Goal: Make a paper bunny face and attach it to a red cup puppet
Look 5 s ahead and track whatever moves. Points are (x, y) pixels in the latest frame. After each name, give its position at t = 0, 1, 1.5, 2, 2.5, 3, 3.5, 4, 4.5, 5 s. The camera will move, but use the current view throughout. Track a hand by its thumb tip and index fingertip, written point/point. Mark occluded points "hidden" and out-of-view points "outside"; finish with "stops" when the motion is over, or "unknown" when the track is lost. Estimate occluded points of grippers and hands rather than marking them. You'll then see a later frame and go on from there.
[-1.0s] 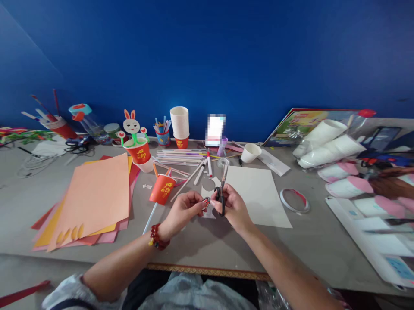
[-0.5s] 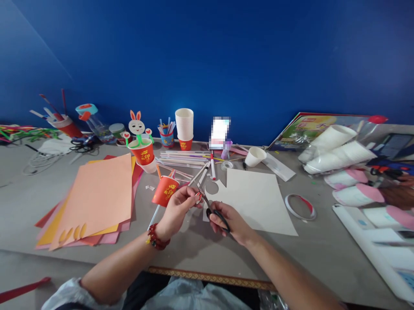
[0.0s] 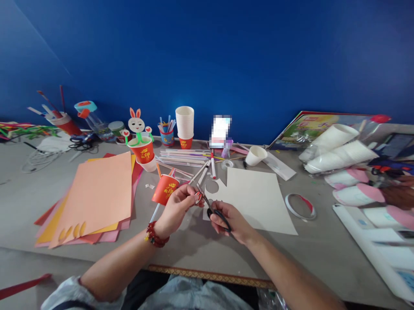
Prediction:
black-handled scissors: (211, 209) (212, 209) (212, 209) (212, 209) (212, 209) (224, 198) (220, 206) stops
small red-and-white paper ear cutouts: (199, 198) (198, 198) (199, 197) (199, 197) (199, 197) (203, 202) (211, 213) (212, 209) (211, 209) (232, 186)
left hand: (200, 195)/(193, 199) (201, 195)/(193, 197) (201, 195)/(194, 198) (201, 195)/(195, 198) (201, 195)/(195, 198) (205, 199)/(199, 202) (214, 218)/(208, 220) (211, 212)/(210, 212) (210, 211)/(211, 206) (205, 207)/(209, 202)
right hand: (209, 215)/(215, 216) (209, 215)/(215, 217) (208, 216)/(217, 216) (209, 215)/(216, 216) (208, 215)/(217, 216) (225, 202)/(234, 203) (214, 216)/(215, 215) (210, 215)/(215, 215) (210, 211)/(215, 213) (230, 189)/(234, 193)

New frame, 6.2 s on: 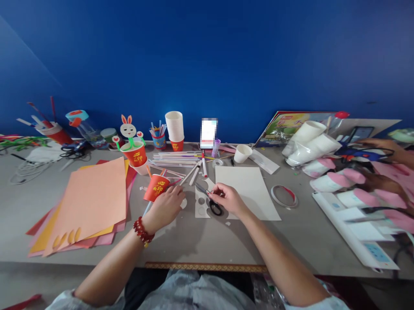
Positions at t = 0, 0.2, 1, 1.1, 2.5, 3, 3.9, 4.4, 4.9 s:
small red-and-white paper ear cutouts: (209, 192) (209, 192) (208, 192) (208, 192) (208, 195) (214, 199) (211, 196) (220, 192) (223, 192)
white paper circle: (183, 203) (183, 203) (183, 203) (183, 203) (202, 200) (203, 199) (202, 208) stops
left hand: (180, 206)/(185, 200) (180, 205)/(185, 198) (181, 209)/(186, 202) (181, 209)/(185, 201) (197, 197)/(197, 196) (201, 202)/(198, 211) (196, 206)/(198, 204) stops
right hand: (209, 194)/(213, 197) (209, 194)/(213, 196) (209, 195)/(212, 197) (209, 195)/(212, 196) (209, 198)/(213, 199) (213, 194)/(216, 194) (212, 200)/(211, 202) (222, 194)/(226, 197) (224, 194)/(231, 198)

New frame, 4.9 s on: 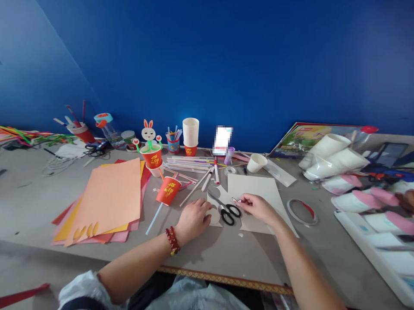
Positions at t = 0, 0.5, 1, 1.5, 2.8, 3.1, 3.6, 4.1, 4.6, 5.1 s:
white paper circle: (213, 215) (212, 213) hidden hidden hidden hidden (201, 209) stops
left hand: (209, 215)/(211, 210) (206, 211)/(208, 204) (211, 247)/(217, 222) (213, 250)/(218, 222) (213, 244)/(217, 221) (212, 236)/(214, 220) (204, 221)/(205, 214) (207, 227)/(210, 217) (209, 231)/(211, 218) (209, 231)/(212, 219)
right hand: (236, 203)/(243, 208) (239, 201)/(242, 204) (240, 199)/(240, 201) (242, 190)/(241, 193) (212, 179)/(207, 179) (228, 183)/(225, 183) (245, 202)/(237, 199) (237, 203)/(230, 201) (243, 217)/(234, 203) (248, 211)/(239, 199)

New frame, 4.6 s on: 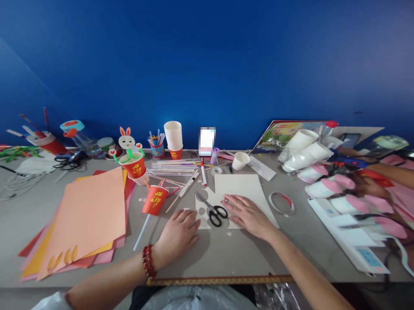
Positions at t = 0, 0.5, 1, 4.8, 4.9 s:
peach paper sheet with leaf-shaped holes: (89, 217) (89, 217) (89, 217) (222, 181) (220, 185)
yellow paper sheet: (39, 255) (39, 255) (39, 255) (83, 215) (83, 214)
left hand: (199, 235)/(201, 222) (199, 235)/(201, 222) (200, 238)/(202, 220) (60, 236)/(36, 239) (54, 237)/(36, 240)
right hand: (230, 215)/(222, 203) (234, 210)/(226, 199) (232, 210)/(223, 204) (238, 215)/(241, 221) (236, 216)/(240, 223)

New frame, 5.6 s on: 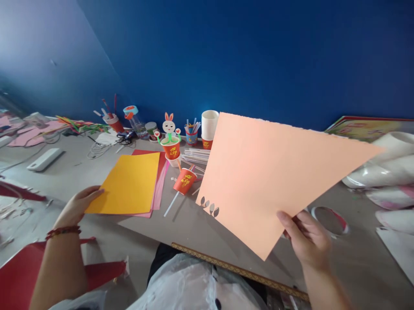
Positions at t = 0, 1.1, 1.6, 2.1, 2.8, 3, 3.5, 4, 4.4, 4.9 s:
peach paper sheet with leaf-shaped holes: (264, 177) (207, 199) (169, 189) (138, 182) stops
yellow paper sheet: (129, 183) (165, 186) stops
pink paper strip: hidden hidden (260, 154) (260, 154) (260, 154) (260, 154) (331, 166) (301, 254) (241, 245) (241, 239)
left hand: (105, 189)/(101, 189) (148, 196)/(149, 178) unknown
right hand: (280, 213)/(283, 223) (240, 222)/(236, 228) (300, 200)/(295, 198) (289, 171)/(281, 169) (286, 170)/(277, 166) (291, 169)/(284, 166) (358, 178)/(357, 173) (308, 215)/(307, 189) (262, 216)/(256, 195) (250, 209)/(246, 200)

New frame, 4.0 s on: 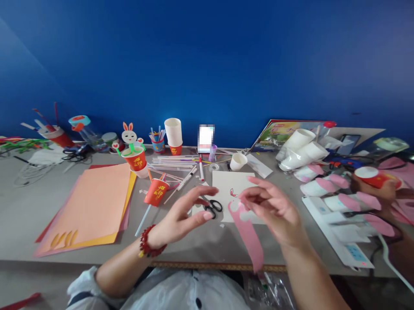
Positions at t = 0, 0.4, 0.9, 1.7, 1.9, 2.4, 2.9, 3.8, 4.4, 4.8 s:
black-handled scissors: (210, 203) (210, 203) (210, 203) (210, 203) (208, 202) (212, 199) (211, 220) (210, 208) stops
pink paper strip: (249, 234) (209, 241) (210, 235) (192, 230) (183, 220) (179, 217) (191, 211) (198, 216) (197, 219) (197, 214)
left hand: (210, 213)/(217, 193) (215, 210)/(214, 215) (208, 207)/(208, 213) (204, 209)/(203, 216) (191, 200)/(192, 204) (186, 195)/(185, 201) (194, 188)/(194, 195) (202, 193)/(201, 202) stops
right hand: (252, 201)/(250, 180) (223, 210)/(217, 192) (214, 206)/(211, 198) (222, 207)/(219, 203) (218, 208)/(217, 206) (216, 205)/(219, 205) (212, 233)/(217, 231) (211, 220)/(213, 223) stops

